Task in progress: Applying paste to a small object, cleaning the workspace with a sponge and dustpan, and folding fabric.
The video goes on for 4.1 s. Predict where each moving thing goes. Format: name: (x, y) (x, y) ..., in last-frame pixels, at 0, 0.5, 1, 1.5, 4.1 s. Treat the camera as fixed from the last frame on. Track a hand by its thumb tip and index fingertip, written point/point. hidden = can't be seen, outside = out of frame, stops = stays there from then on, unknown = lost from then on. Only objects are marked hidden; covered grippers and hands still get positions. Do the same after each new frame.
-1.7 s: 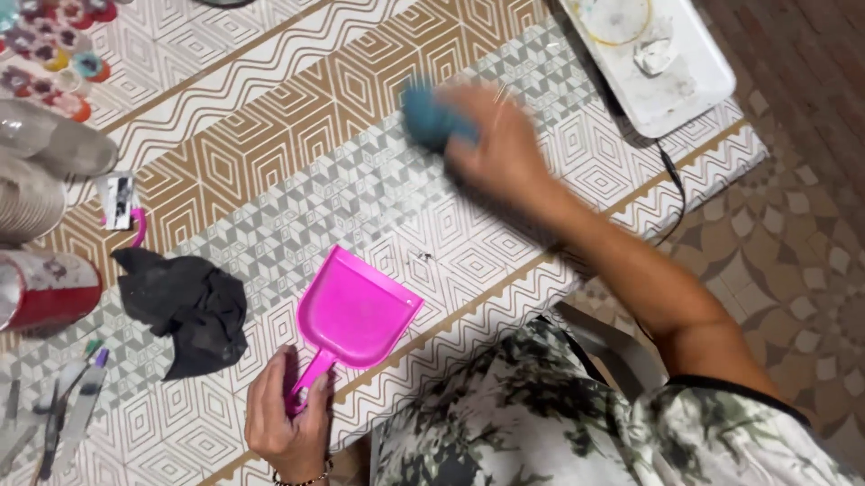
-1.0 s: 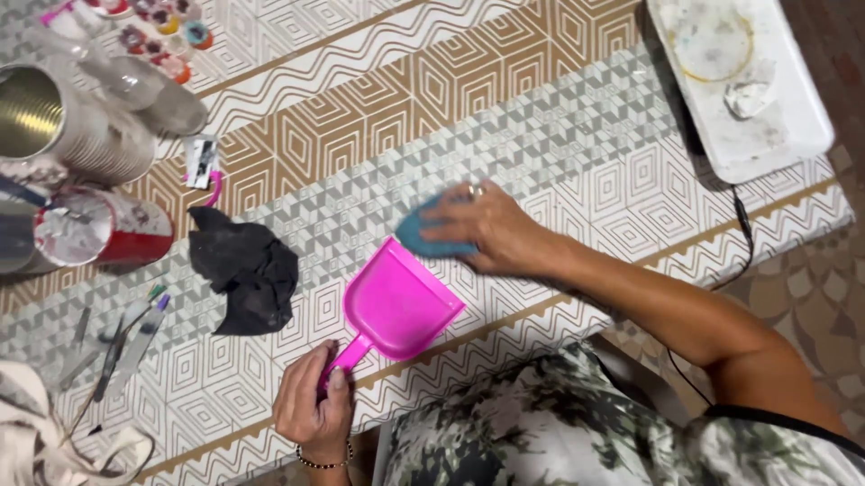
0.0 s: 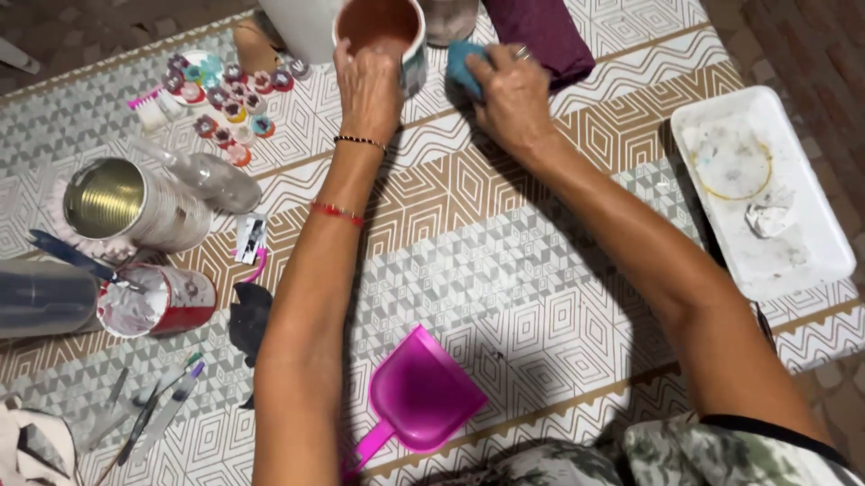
teal cleaning cloth: (469, 68) (429, 174) (397, 38) (363, 134) (358, 169)
checkered terracotta pot: (381, 38) (339, 195) (341, 272) (326, 276) (337, 275)
left hand: (379, 78)/(391, 77) (359, 249)/(356, 230) (355, 325)/(363, 318) (338, 326)/(355, 320) (353, 65)/(319, 13)
right hand: (488, 92)/(477, 58) (431, 187)/(415, 182) (402, 54)/(383, 27) (371, 139)/(353, 139) (383, 175)/(348, 174)

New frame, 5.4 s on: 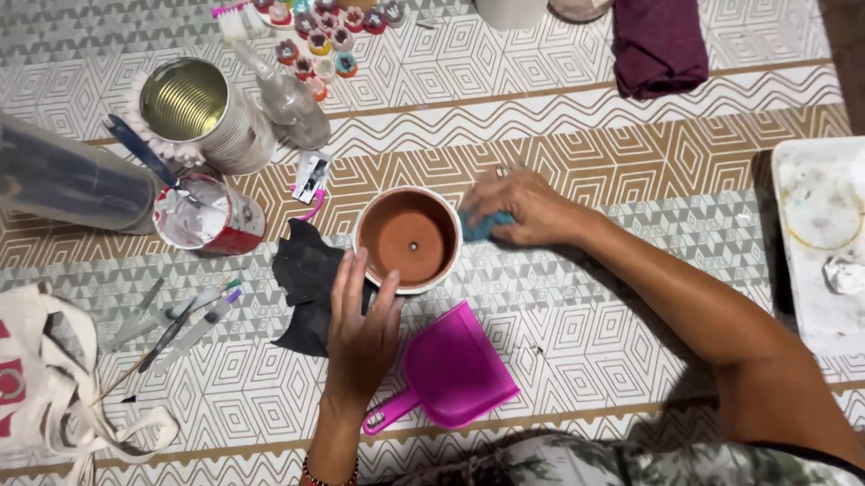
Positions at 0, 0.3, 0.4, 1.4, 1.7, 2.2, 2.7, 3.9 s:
teal cleaning cloth: (485, 223) (485, 147) (445, 72) (533, 274) (515, 163) (396, 96) (406, 168) (536, 97)
checkered terracotta pot: (407, 240) (407, 240) (407, 240) (407, 240) (407, 240) (407, 240) (407, 240) (448, 147)
left hand: (395, 299)/(398, 274) (393, 302)/(401, 277) (391, 302)/(400, 276) (398, 302)/(399, 275) (393, 301)/(400, 278) (389, 300)/(398, 280) (403, 298)/(400, 280) (440, 198)/(425, 180)
right hand: (480, 228)/(469, 231) (485, 138)/(466, 127) (442, 64)/(430, 36) (534, 291)/(510, 297) (518, 148)/(488, 144) (385, 113)/(369, 95) (416, 179)/(392, 181) (534, 98)/(514, 81)

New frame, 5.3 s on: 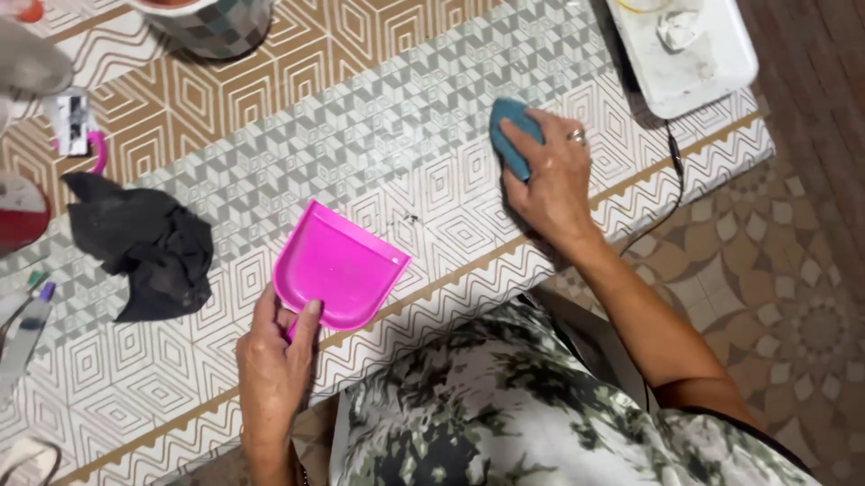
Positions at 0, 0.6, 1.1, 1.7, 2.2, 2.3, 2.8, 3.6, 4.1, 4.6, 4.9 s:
teal cleaning cloth: (515, 135) (406, 189) (431, 173) (437, 134) (305, 297) (326, 200) (282, 211) (244, 236) (314, 185) (436, 126) (417, 109)
pink dustpan: (338, 270) (360, 301) (370, 301) (339, 310) (326, 330) (306, 325) (277, 350) (284, 356) (279, 298) outside outside
left hand: (315, 307)/(283, 275) (324, 333)/(303, 287) (344, 337)/(304, 309) (290, 352)/(283, 317) (296, 363)/(276, 310) (274, 371)/(243, 324) (244, 397)/(232, 354) (249, 401)/(235, 363) (257, 346)/(227, 307) (371, 11)/outside outside
right hand: (509, 167)/(504, 120) (429, 208)/(388, 173) (442, 202)/(419, 164) (446, 142)/(431, 105) (301, 309)/(265, 286) (319, 187)/(314, 236) (290, 219)/(262, 214) (271, 241)/(243, 249) (330, 208)/(295, 183) (420, 88)/(425, 42) (425, 154)/(445, 152)

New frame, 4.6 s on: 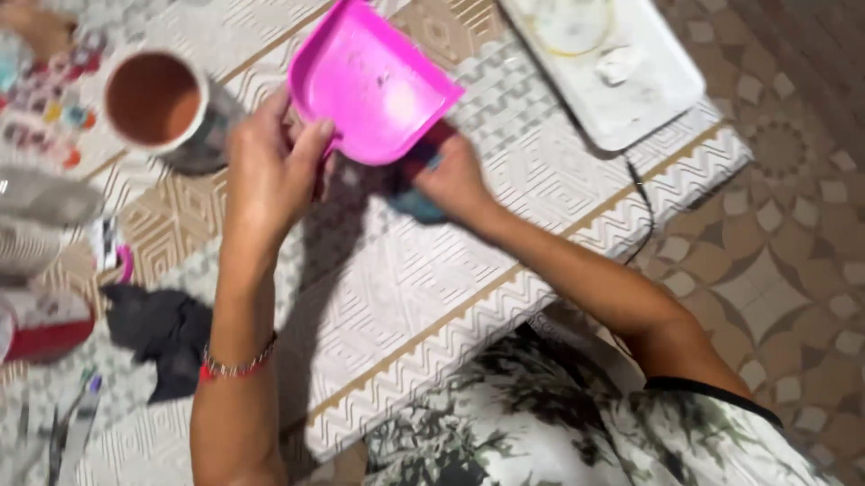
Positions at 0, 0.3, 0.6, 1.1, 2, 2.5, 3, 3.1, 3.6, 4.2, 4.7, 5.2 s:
teal cleaning cloth: (416, 189) (401, 175) (412, 177) (421, 184) (503, 76) (429, 188) (520, 158) (507, 168) (451, 277) (385, 310) (326, 147) (348, 220)
pink dustpan: (368, 84) outside hidden hidden (425, 27) (378, 315) (385, 325) (392, 326) (395, 334) (340, 378) (266, 415) (251, 416)
crumpled black cloth: (157, 337) (157, 337) (157, 337) (157, 337) (157, 337) (157, 337) (157, 337) (157, 337) (157, 337) (157, 337) (157, 337) (144, 274)
left hand: (327, 124)/(328, 99) outside unknown
right hand: (397, 160)/(397, 121) (413, 212)/(431, 209) (391, 195)/(396, 178) (384, 200)/(401, 190) (485, 115)/(469, 72) (445, 207)/(410, 186) (523, 179)/(509, 141) (510, 188)/(493, 158) (462, 276)/(428, 266) (377, 332)/(356, 311) (342, 170)/(318, 140) (348, 223)/(317, 205)

